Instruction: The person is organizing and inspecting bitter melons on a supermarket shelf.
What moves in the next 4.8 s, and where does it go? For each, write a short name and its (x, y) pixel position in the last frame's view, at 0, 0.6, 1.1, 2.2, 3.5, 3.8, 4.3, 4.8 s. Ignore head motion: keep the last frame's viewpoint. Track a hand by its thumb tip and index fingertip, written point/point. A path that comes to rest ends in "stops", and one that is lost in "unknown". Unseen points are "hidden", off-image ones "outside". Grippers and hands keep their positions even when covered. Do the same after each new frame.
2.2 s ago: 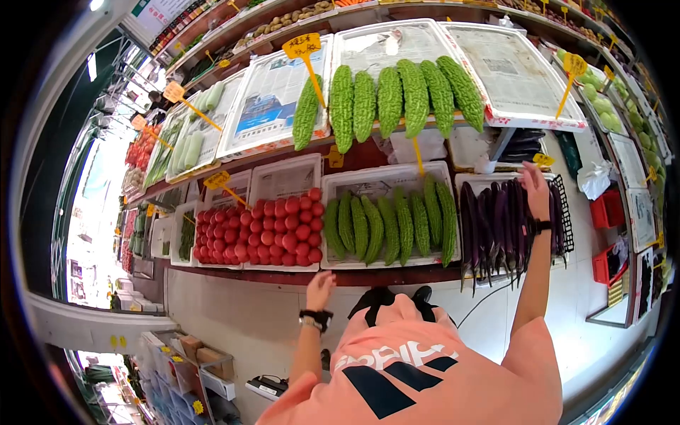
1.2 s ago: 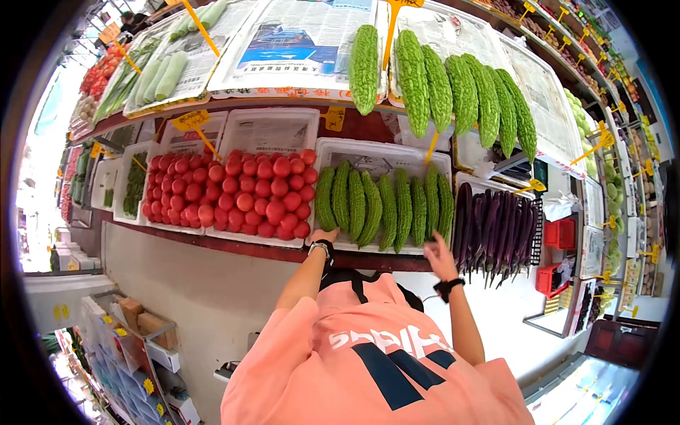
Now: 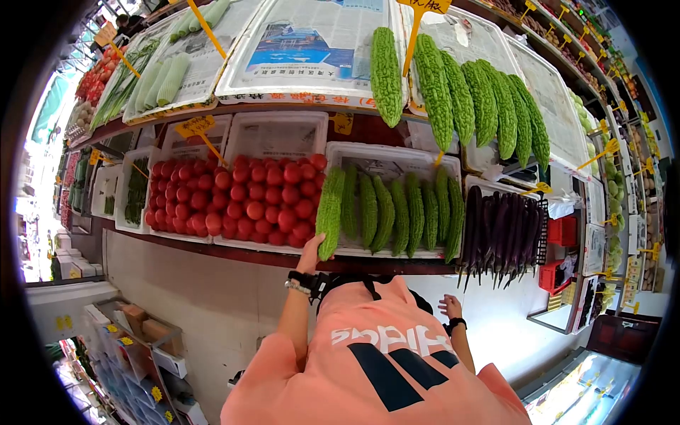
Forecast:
short plump bitter melon: (330, 210) (317, 89) (353, 52) (351, 66) stops
slender bitter melon: (348, 204) (348, 204) (348, 204) (350, 194) (284, 157) (314, 64) (331, 58) (333, 62)
left hand: (322, 234)/(330, 235) (318, 126)/(328, 132) (361, 67)/(349, 91) (357, 219)/(336, 216) (275, 200)/(281, 181) (299, 84)/(306, 91) (324, 65)/(312, 68) (311, 74)/(305, 79)
right hand: (446, 297)/(444, 296) (440, 313)/(438, 312) (429, 324)/(428, 324) (441, 328)/(439, 328) (441, 299)/(439, 300) (439, 311)/(438, 310) (425, 322)/(423, 323) (441, 307)/(438, 307)

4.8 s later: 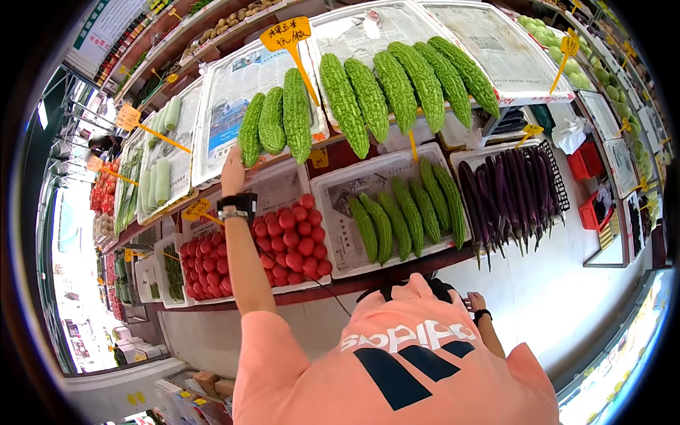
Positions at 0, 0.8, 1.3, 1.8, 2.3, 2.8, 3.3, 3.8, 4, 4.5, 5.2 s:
slender bitter melon: (251, 130) (234, 140) (234, 140) (234, 140) (234, 140) (234, 140) (234, 140) (244, 132) stops
long bitter melon: (363, 227) (362, 220) (342, 224) (259, 256) (185, 172) (202, 135) (215, 138) (225, 143) (229, 143) stops
left hand: (238, 149)/(243, 151) (379, 239)/(357, 240) (341, 232)/(339, 235) (267, 280)/(269, 270) (185, 190)/(195, 178) (194, 153)/(209, 142) (205, 147)/(222, 143) (219, 150)/(233, 159) (222, 150)/(226, 155) (225, 152)/(238, 161) (356, 232)/(347, 226)
right hand: (468, 294)/(467, 294) (480, 316)/(479, 316) (475, 322)/(474, 322) (460, 287)/(459, 287) (460, 293)/(460, 293) (461, 306)/(460, 306) (460, 305)/(460, 304) (460, 303)/(460, 301) (459, 302)/(460, 301) (461, 301)/(461, 303) (464, 316)/(463, 317)

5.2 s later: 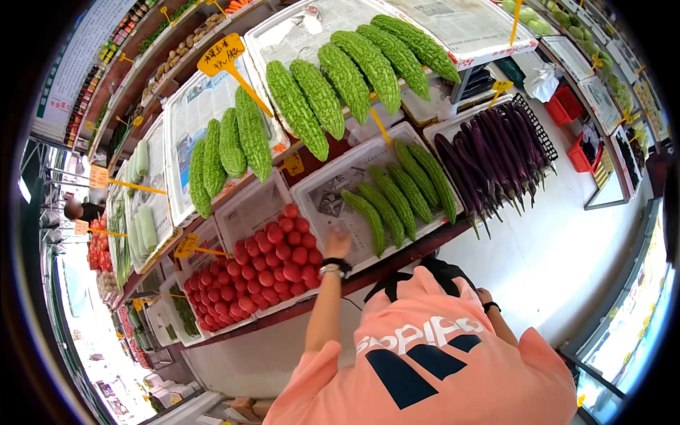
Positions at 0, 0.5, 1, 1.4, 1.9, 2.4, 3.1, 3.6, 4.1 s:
curved bitter melon: (369, 218) (365, 210) (362, 213) (347, 221) (327, 228) (286, 278) (168, 214) (185, 189) (190, 193)
left hand: (344, 231)/(334, 227) (382, 228)/(361, 229) (378, 228)/(357, 224) (349, 228)/(339, 228) (336, 233)/(331, 238) (300, 296)/(300, 288) (168, 226)/(173, 221) (178, 201)/(190, 198) (183, 225)/(190, 220)
right hand: (474, 289)/(474, 290) (489, 296)/(488, 296) (488, 296)/(487, 295) (481, 280)/(480, 281) (459, 253)/(460, 254) (469, 261)/(471, 263) (451, 268)/(452, 268) (452, 283)/(453, 284) (415, 245)/(423, 246)

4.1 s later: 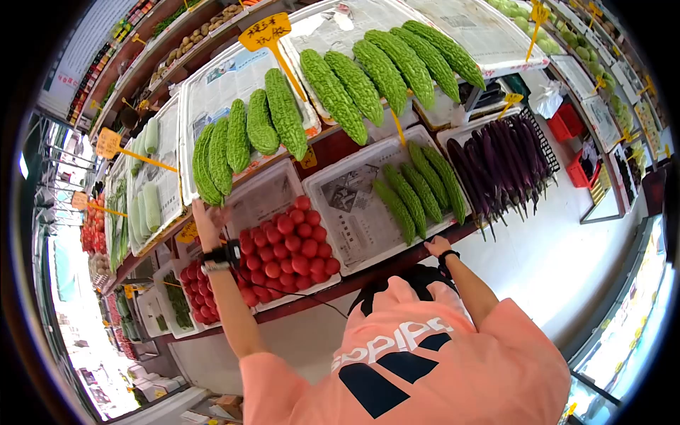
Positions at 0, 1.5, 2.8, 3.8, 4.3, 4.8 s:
large bitter melon: (397, 209) (392, 198) (261, 303) (253, 316) (256, 312) (255, 310)
left hand: (199, 201)/(204, 199) (303, 304)/(310, 296) (282, 312)/(266, 285) (261, 337)/(256, 287) (258, 335)/(256, 287) (257, 332)/(257, 283)
right hand: (426, 242)/(433, 245) (397, 222)/(412, 210) (316, 304)/(293, 281) (311, 320)/(290, 292) (319, 327)/(287, 271) (320, 320)/(293, 280)

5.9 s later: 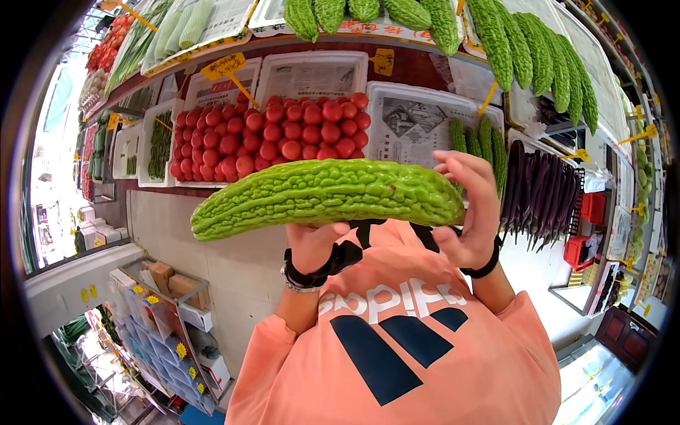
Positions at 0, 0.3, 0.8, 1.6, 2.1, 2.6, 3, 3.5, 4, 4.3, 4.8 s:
large bitter melon: (327, 192) (327, 202) (328, 231) (333, 234) (337, 233) (336, 235) (331, 255) (318, 238) (324, 193) (328, 136) (275, 142)
left hand: (347, 228)/(326, 185) (368, 237)/(352, 200) (383, 263)/(346, 183) (382, 268)/(347, 192) (385, 264)/(349, 205) (370, 276)/(343, 207) (384, 287)/(358, 215) (375, 267)/(345, 222) (384, 238)/(356, 207) (383, 218)/(359, 190) (329, 180)/(322, 168)
right hand: (432, 228)/(441, 173) (400, 229)/(393, 208) (405, 243)/(400, 240) (413, 251)/(421, 247) (421, 250)/(426, 247) (421, 252)/(415, 246) (415, 256)/(409, 255) (406, 249)/(438, 213) (402, 220)/(402, 184) (380, 208)/(375, 183) (339, 205)/(336, 176)

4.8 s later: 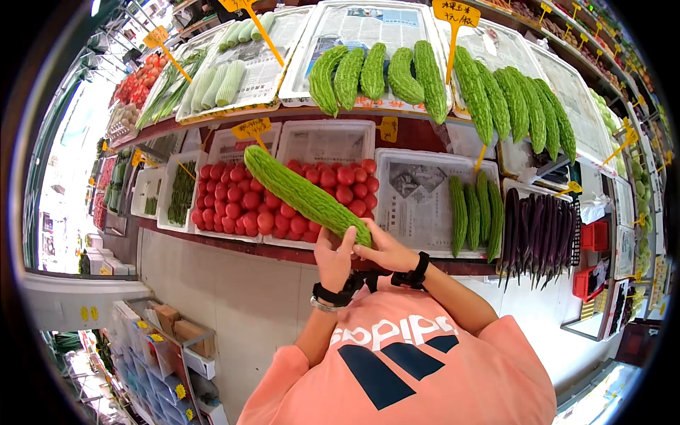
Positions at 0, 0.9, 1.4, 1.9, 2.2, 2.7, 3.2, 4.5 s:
large bitter melon: (306, 197) (284, 64) (304, 65) (298, 71) stops
straight bitter melon: (459, 216) (459, 216) (459, 216) (459, 216) (460, 210) (460, 206) (460, 204) (611, 145)
left hand: (350, 228)/(343, 220) (290, 91)/(269, 98) (302, 80)/(278, 83) (300, 113)/(288, 102) (331, 190)/(321, 177) (337, 245)/(331, 235) (349, 233)/(347, 226) (381, 217)/(382, 206)
right hand: (357, 249)/(354, 226) (456, 272)/(456, 269) (461, 278)/(461, 275) (463, 250)/(474, 247) (453, 243)/(470, 237) (454, 237)/(472, 231) (453, 225)/(467, 231) (605, 186)/(614, 184)

